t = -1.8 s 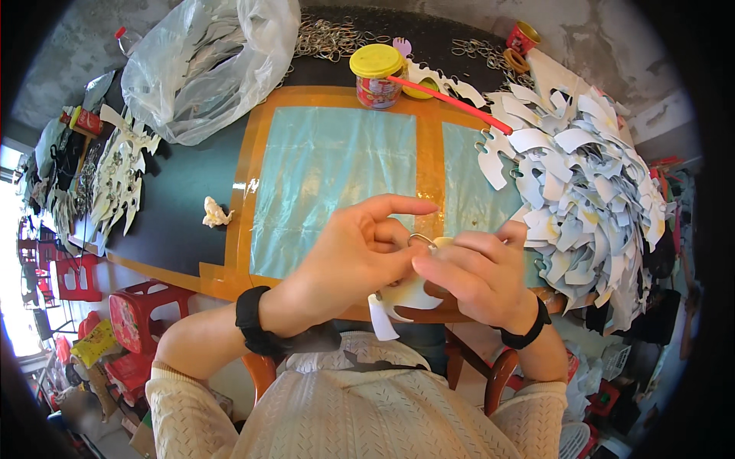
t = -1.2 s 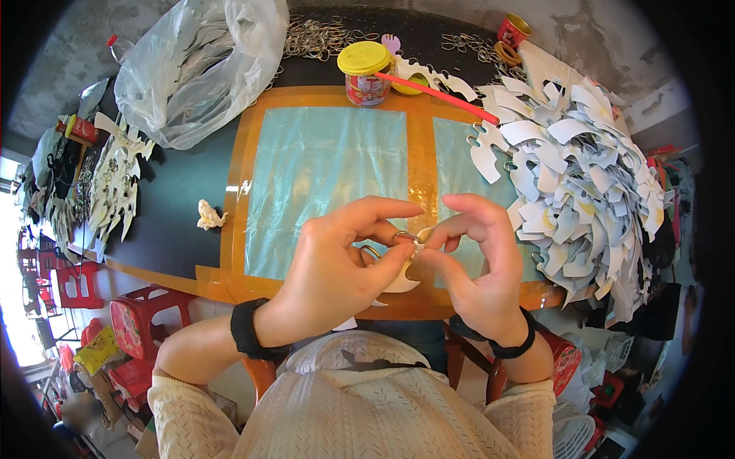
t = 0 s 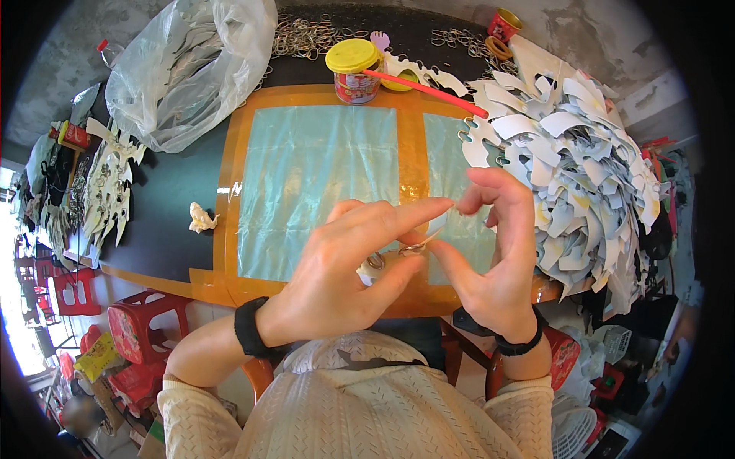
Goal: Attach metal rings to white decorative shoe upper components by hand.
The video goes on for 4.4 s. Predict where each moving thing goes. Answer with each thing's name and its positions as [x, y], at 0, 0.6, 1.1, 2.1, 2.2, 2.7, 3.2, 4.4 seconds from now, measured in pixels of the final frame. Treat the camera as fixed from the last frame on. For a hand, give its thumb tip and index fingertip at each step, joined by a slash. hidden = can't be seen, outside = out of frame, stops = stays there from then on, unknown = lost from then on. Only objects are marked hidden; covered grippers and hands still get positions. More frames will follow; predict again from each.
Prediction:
white shoe upper piece with metal rings: [396, 252] [406, 248] [414, 250] [416, 251] [417, 253] [403, 244] [413, 244] [420, 250]
left hand: [409, 259]/[443, 209] [412, 249]/[413, 181] [417, 245]/[429, 185] [418, 235]/[418, 229] [419, 237]/[419, 230] [413, 238]/[432, 210] [416, 247]/[460, 201] [425, 254]/[453, 184]
right hand: [444, 235]/[472, 166] [445, 249]/[434, 201] [445, 241]/[450, 198] [443, 239]/[462, 203] [444, 237]/[462, 202] [443, 243]/[479, 191] [456, 241]/[501, 186] [455, 258]/[464, 202]

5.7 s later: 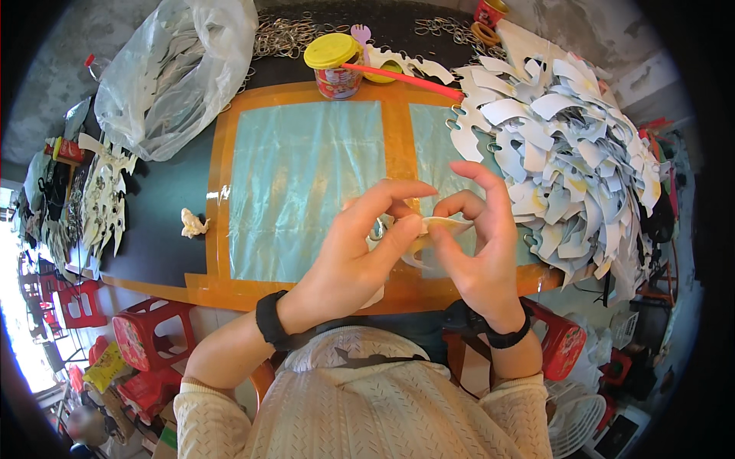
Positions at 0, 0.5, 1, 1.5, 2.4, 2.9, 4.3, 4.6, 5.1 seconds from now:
white shoe upper piece with metal rings: [416, 239] [416, 240] [409, 261] [405, 264] [406, 268] [403, 273] [407, 264] [404, 271] [404, 271]
left hand: [414, 230]/[426, 199] [413, 226]/[423, 189] [409, 238]/[404, 240] [410, 239]/[410, 229] [415, 240]/[413, 234] [416, 243]/[413, 237] [414, 243]/[411, 235] [415, 240]/[416, 231] [418, 245]/[413, 241]
right hand: [433, 232]/[452, 168] [434, 233]/[452, 170] [461, 235]/[424, 186] [434, 243]/[408, 212] [432, 242]/[440, 195] [422, 258]/[447, 189] [432, 240]/[446, 187] [428, 254]/[433, 217] [432, 245]/[449, 198]

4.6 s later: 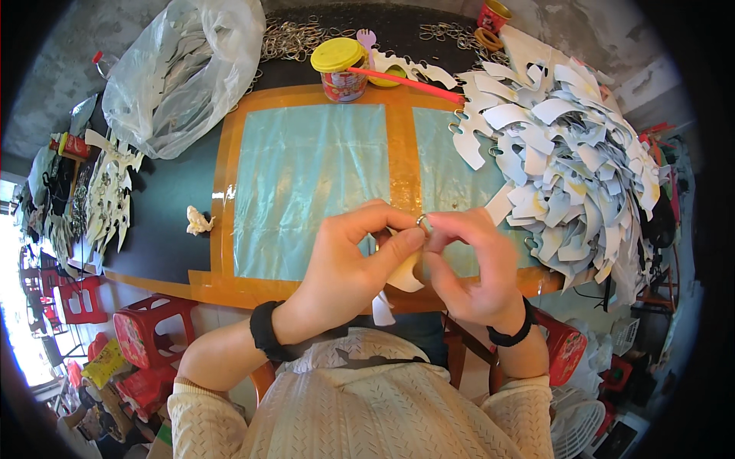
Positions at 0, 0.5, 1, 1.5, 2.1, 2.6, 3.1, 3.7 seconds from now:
left hand: [415, 239]/[416, 232] [418, 244]/[414, 241] [415, 243]/[412, 239] [411, 244]/[411, 240] [412, 242]/[409, 237] [408, 240]/[406, 235] [420, 249]/[417, 252] [419, 260]/[414, 256]
right hand: [428, 254]/[432, 217] [432, 245]/[448, 198] [432, 251]/[443, 198] [431, 250]/[447, 205] [426, 247]/[450, 191] [430, 242]/[420, 198] [443, 258]/[445, 176] [441, 272]/[463, 192]

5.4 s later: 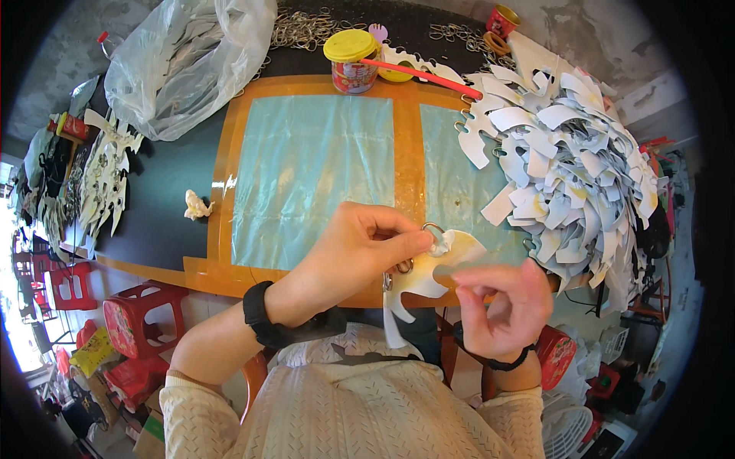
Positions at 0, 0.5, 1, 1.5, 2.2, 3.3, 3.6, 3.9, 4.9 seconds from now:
white shoe upper piece with metal rings: [420, 271] [418, 274] [421, 279] [427, 281] [412, 285] [407, 271] [411, 278] [417, 281] [380, 246]
left hand: [428, 242]/[427, 249] [427, 235]/[428, 248] [434, 240]/[431, 252] [441, 250]/[437, 256] [427, 251]/[432, 252] [417, 252]/[418, 184] [415, 262]/[421, 177] [407, 270]/[429, 189] [342, 221]/[337, 188]
right hand: [441, 285]/[440, 261] [445, 255]/[457, 204] [443, 260]/[479, 175] [464, 248]/[479, 172] [435, 284]/[430, 263] [455, 256]/[480, 181] [448, 246]/[452, 171] [446, 253]/[452, 173] [411, 263]/[412, 188]

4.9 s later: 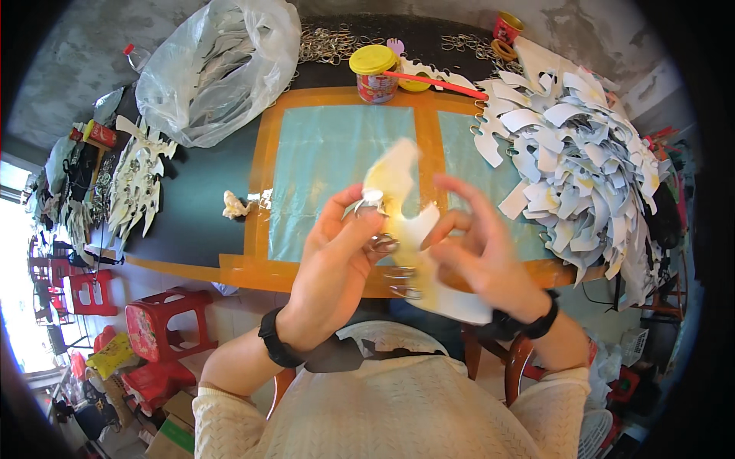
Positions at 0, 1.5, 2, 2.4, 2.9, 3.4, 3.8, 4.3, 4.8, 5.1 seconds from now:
white shoe upper piece with metal rings: [408, 235] [402, 227] [404, 230] [392, 222] [393, 218] stops
left hand: [374, 212]/[368, 186] [370, 241]/[368, 238] [364, 234]/[362, 232] [365, 231]/[362, 231] [365, 229]/[361, 223] [362, 265]/[376, 235] [357, 266]/[373, 243] [369, 272]/[377, 244] [363, 270]/[376, 245] [367, 264]/[374, 250]
right hand: [435, 250]/[433, 184] [388, 234]/[383, 218] [391, 224]/[385, 224] [391, 228]/[382, 233] [408, 227]/[386, 226] [413, 229]/[388, 225] [415, 232]/[389, 229] [430, 224]/[396, 220] [420, 240]/[398, 228] [421, 242]/[403, 231]

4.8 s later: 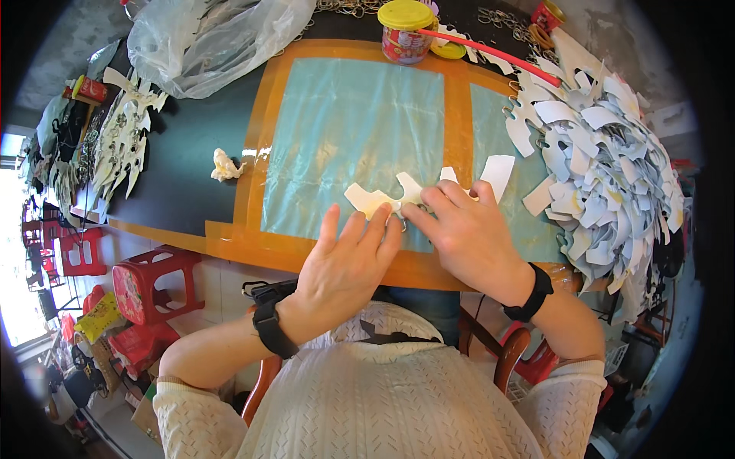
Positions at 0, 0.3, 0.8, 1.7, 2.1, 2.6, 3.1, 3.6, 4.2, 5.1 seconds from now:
white shoe upper piece with metal rings: [418, 197] [417, 197] [415, 198] [421, 196] [442, 197] [451, 219] [437, 230] [428, 244] [439, 245] [445, 232]
left hand: [370, 249]/[387, 224] [375, 244]/[385, 229] [367, 250]/[384, 227] [373, 225]/[390, 198] [389, 215]/[380, 203] [415, 229]/[420, 234] [449, 270]/[443, 283] [454, 268]/[457, 271] [457, 301]/[464, 285] [463, 283]/[459, 279]
right hand: [438, 224]/[415, 207] [439, 227]/[421, 212] [431, 228]/[423, 216] [454, 218]/[430, 203] [471, 235]/[451, 220] [461, 257]/[459, 257] [475, 266]/[472, 274] [471, 275]/[472, 284] [472, 267]/[471, 280] [477, 262]/[483, 276]

